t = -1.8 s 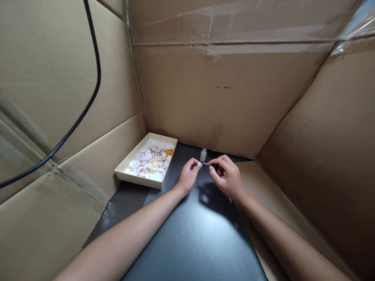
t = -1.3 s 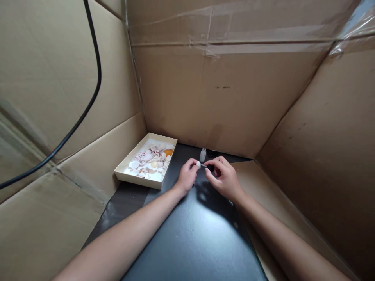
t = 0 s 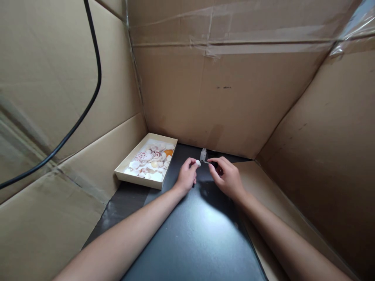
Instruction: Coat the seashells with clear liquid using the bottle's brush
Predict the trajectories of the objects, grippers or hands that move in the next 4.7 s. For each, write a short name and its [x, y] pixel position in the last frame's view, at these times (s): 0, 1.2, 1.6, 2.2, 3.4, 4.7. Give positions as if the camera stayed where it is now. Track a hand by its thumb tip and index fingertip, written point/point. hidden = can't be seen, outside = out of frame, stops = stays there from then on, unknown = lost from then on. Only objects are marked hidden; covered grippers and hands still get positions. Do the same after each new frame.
right hand: [210, 167]/[207, 163] [209, 169]/[206, 168] [208, 170]/[207, 168] [209, 170]/[206, 167] [209, 171]/[206, 170] [207, 172]/[203, 170]

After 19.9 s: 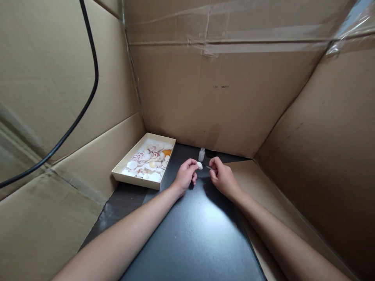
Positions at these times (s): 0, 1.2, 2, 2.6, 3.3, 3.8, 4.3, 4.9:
right hand: [213, 172]/[210, 167] [208, 172]/[206, 168] [208, 167]/[206, 166] [206, 167]/[206, 167] [206, 167]/[206, 167] [213, 165]/[212, 165] [210, 168]/[210, 166] [210, 166]/[210, 166]

